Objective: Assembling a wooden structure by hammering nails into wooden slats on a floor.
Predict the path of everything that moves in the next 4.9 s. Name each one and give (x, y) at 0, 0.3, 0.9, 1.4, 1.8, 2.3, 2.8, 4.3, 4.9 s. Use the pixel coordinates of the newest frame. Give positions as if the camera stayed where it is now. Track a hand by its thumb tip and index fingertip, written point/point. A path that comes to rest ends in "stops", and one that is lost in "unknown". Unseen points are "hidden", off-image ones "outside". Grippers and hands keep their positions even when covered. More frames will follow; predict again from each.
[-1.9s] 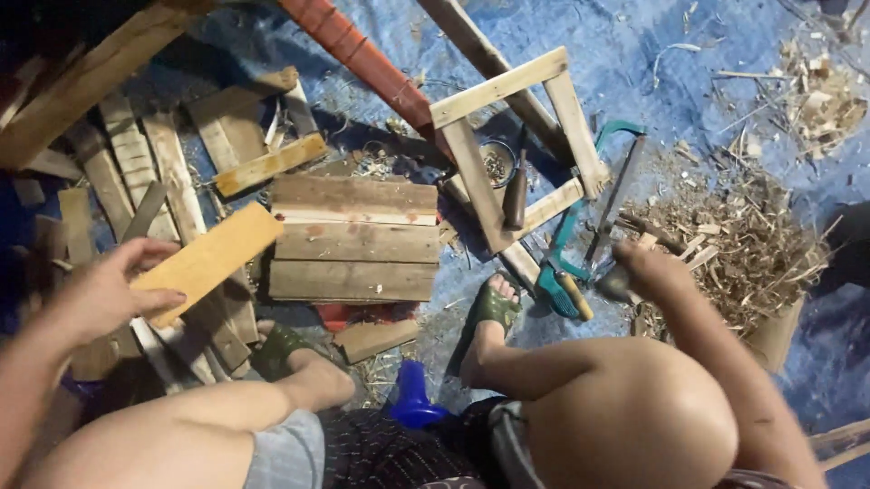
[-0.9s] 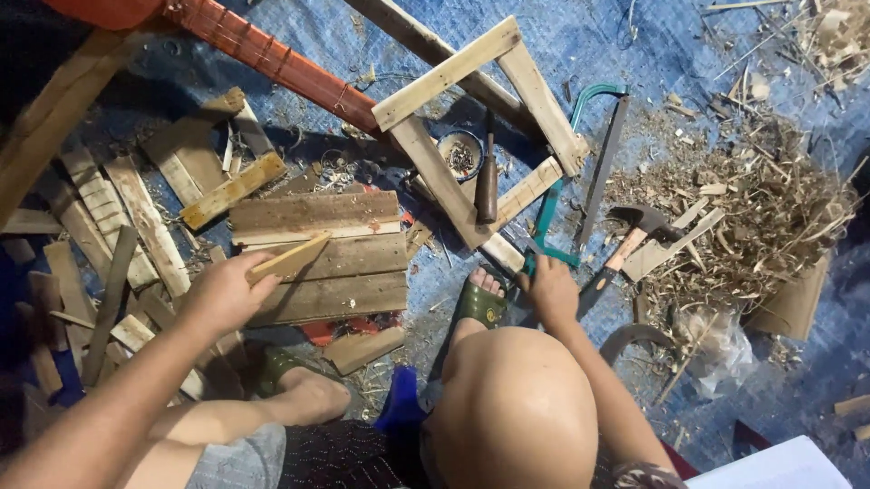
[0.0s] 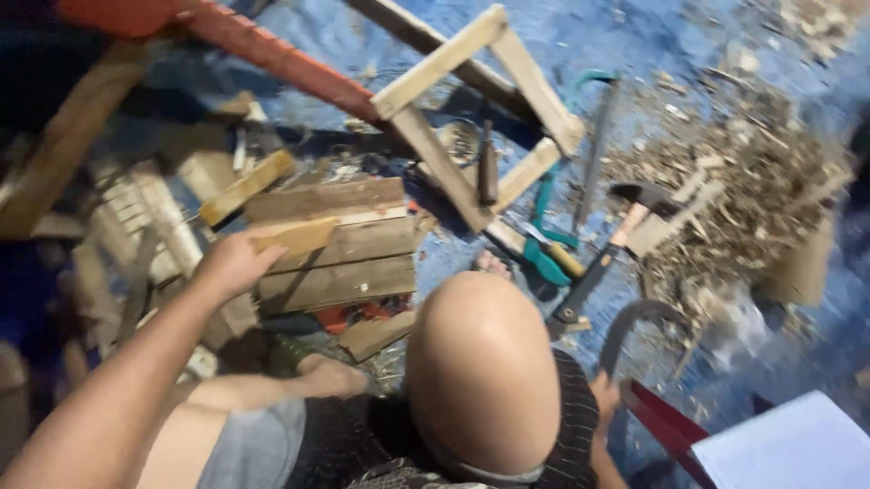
short yellow wooden slat: (288, 240) (295, 240) (298, 210) (281, 220) (283, 220) (273, 227) (289, 211) (280, 213) (276, 215)
long-handled curved billhook knife: (608, 369) (631, 323) (509, 304) (324, 275) (306, 279) (303, 277) (295, 279) (335, 269) (329, 271)
left hand: (279, 253)/(264, 250) (287, 249)/(278, 239) (293, 224)/(292, 215) (278, 230)/(278, 225) (272, 232)/(265, 224) (264, 240)/(263, 236) (275, 243)/(271, 240) (272, 231)/(266, 240) (268, 233)/(264, 235)
right hand: (586, 373)/(603, 361) (601, 410)/(612, 389) unknown

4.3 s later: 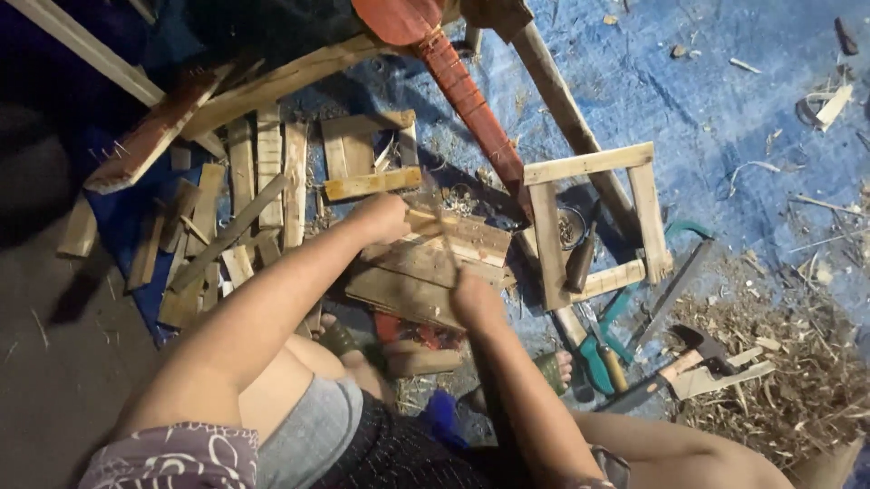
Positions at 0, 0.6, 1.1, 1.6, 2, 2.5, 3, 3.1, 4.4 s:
long-handled curved billhook knife: (462, 288) (458, 289) (459, 286) (471, 286) (483, 300) (462, 288) (458, 291) (454, 301) (460, 297)
left hand: (406, 231)/(394, 236) (404, 232)/(394, 231) (403, 236)/(394, 238) (402, 239)/(395, 236) (408, 239)/(398, 240) (400, 237)/(396, 238) (398, 234)/(390, 237) (398, 236)/(391, 243) (390, 215)/(392, 217)
right hand: (456, 297)/(461, 289) (448, 296)/(454, 290) (448, 297)/(454, 292) (462, 296)/(464, 293) (475, 301)/(478, 299) (455, 304)/(458, 299) (451, 307)/(458, 300) (445, 316)/(455, 306) (453, 303)/(457, 299)

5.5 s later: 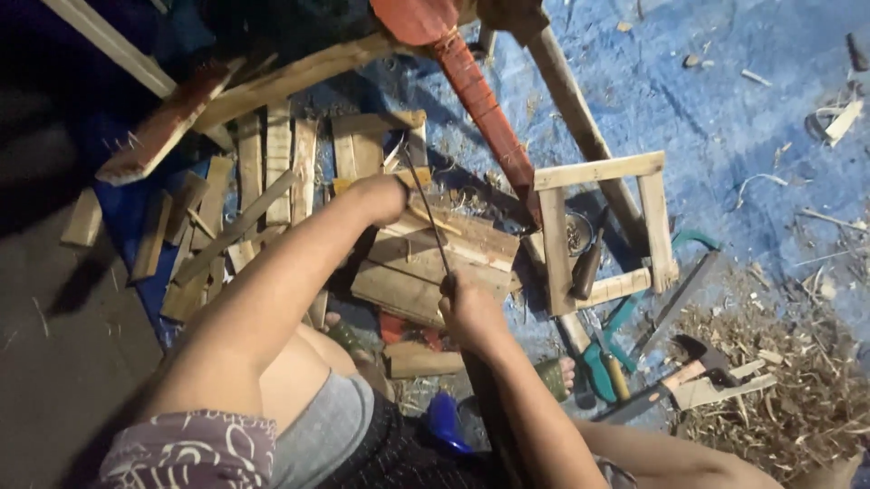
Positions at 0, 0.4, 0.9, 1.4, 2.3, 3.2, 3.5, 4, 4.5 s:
long-handled curved billhook knife: (451, 288) (463, 278) (451, 287) (454, 289) (469, 279) (469, 274) (466, 287) stops
left hand: (393, 206)/(393, 207) (396, 209)/(393, 209) (390, 206)/(390, 212) (404, 236)/(394, 238) (424, 232)/(408, 232) (414, 234)/(404, 223) (389, 209)/(389, 210) (383, 196)/(385, 202) (392, 202)/(390, 203)

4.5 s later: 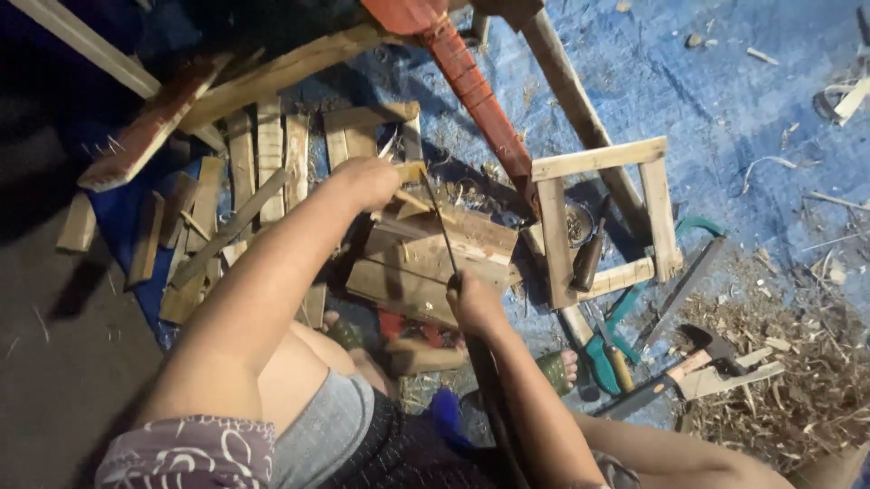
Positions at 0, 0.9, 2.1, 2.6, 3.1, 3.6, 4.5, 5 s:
short yellow wooden slat: (406, 198) (428, 190) (427, 193) (423, 187) (420, 188) (416, 190) (427, 219) (427, 220)
long-handled curved billhook knife: (459, 285) (473, 276) (475, 285) (471, 280) (471, 282) (474, 280) (483, 274) (463, 273)
left hand: (386, 197)/(385, 199) (426, 167)/(406, 152) (413, 158)/(397, 149) (408, 160)/(393, 153) (409, 161)/(393, 153) (404, 156)/(383, 154) (417, 229)/(410, 230) (421, 230)/(411, 238)
right hand: (451, 293)/(456, 287) (464, 283)/(458, 277) (466, 289)/(466, 289) (464, 291)/(461, 290) (462, 295)/(458, 293) (465, 289)/(463, 287) (471, 283)/(462, 276) (456, 285)/(452, 280)

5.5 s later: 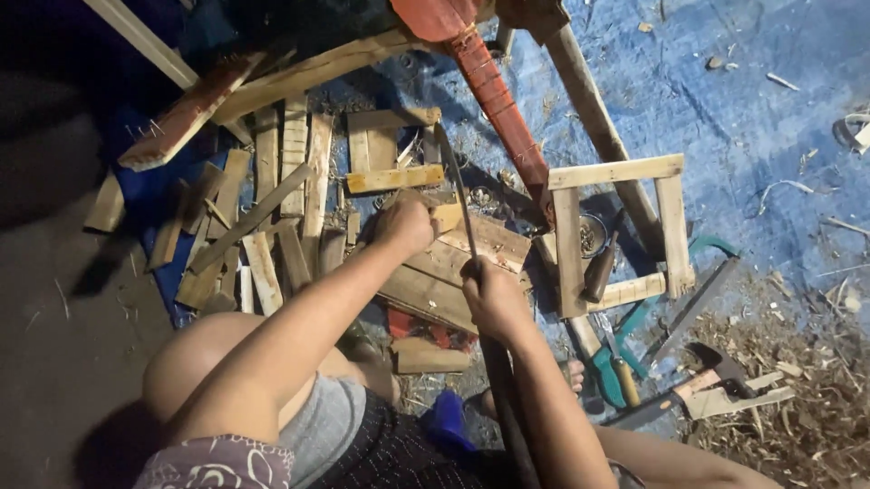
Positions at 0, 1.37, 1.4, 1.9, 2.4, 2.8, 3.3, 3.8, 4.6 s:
short yellow wooden slat: (440, 217) (445, 214) (445, 212) (450, 216) (443, 200) (441, 208) (437, 193) (436, 191) (431, 202)
left hand: (443, 220)/(432, 220) (441, 207)/(435, 215) (444, 211)/(436, 217) (447, 225)/(434, 228) (444, 218)/(431, 217) (426, 211)/(425, 208) (419, 197)/(419, 201) (415, 192)/(415, 193) (416, 202)/(411, 199)
right hand: (472, 279)/(466, 274) (470, 274)/(463, 270) (471, 274)/(465, 270) (475, 278)/(474, 274) (478, 279)/(480, 276) (480, 279)/(476, 274) (466, 280)/(466, 274) (469, 278)/(468, 271) (482, 283)/(488, 280)

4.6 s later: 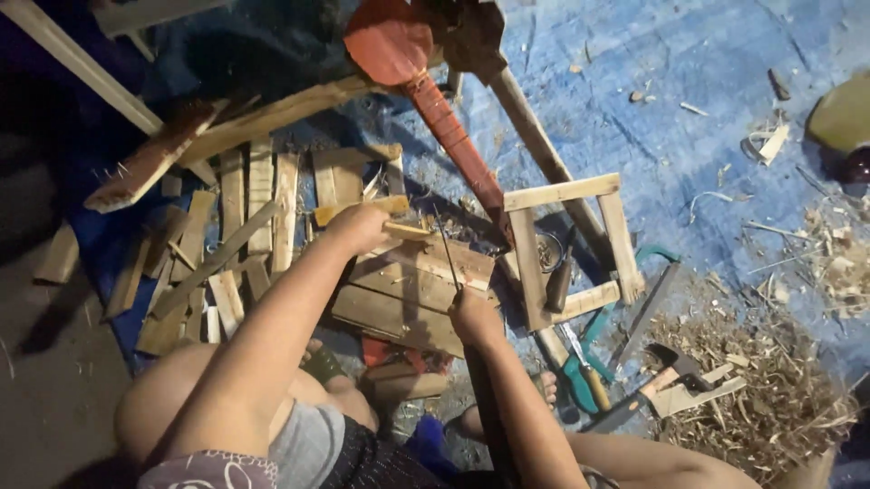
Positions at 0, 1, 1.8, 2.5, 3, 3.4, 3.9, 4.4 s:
short yellow wooden slat: (400, 231) (411, 224) (422, 220) (427, 212) (411, 236) (413, 235) (409, 237) (410, 248)
long-handled curved billhook knife: (461, 302) (448, 310) (456, 310) (492, 302) (452, 302) (447, 294) (449, 294) (449, 306)
left hand: (384, 233)/(380, 230) (423, 206)/(393, 192) (410, 253)/(398, 225) (428, 218)/(427, 221) (413, 239)/(401, 238) (409, 241)/(399, 242) stops
right hand: (455, 305)/(461, 301) (439, 312)/(429, 305) (444, 313)/(441, 311) (482, 306)/(478, 302) (441, 308)/(439, 304) (441, 301)/(440, 296) (442, 301)/(437, 300) (443, 302)/(441, 303)

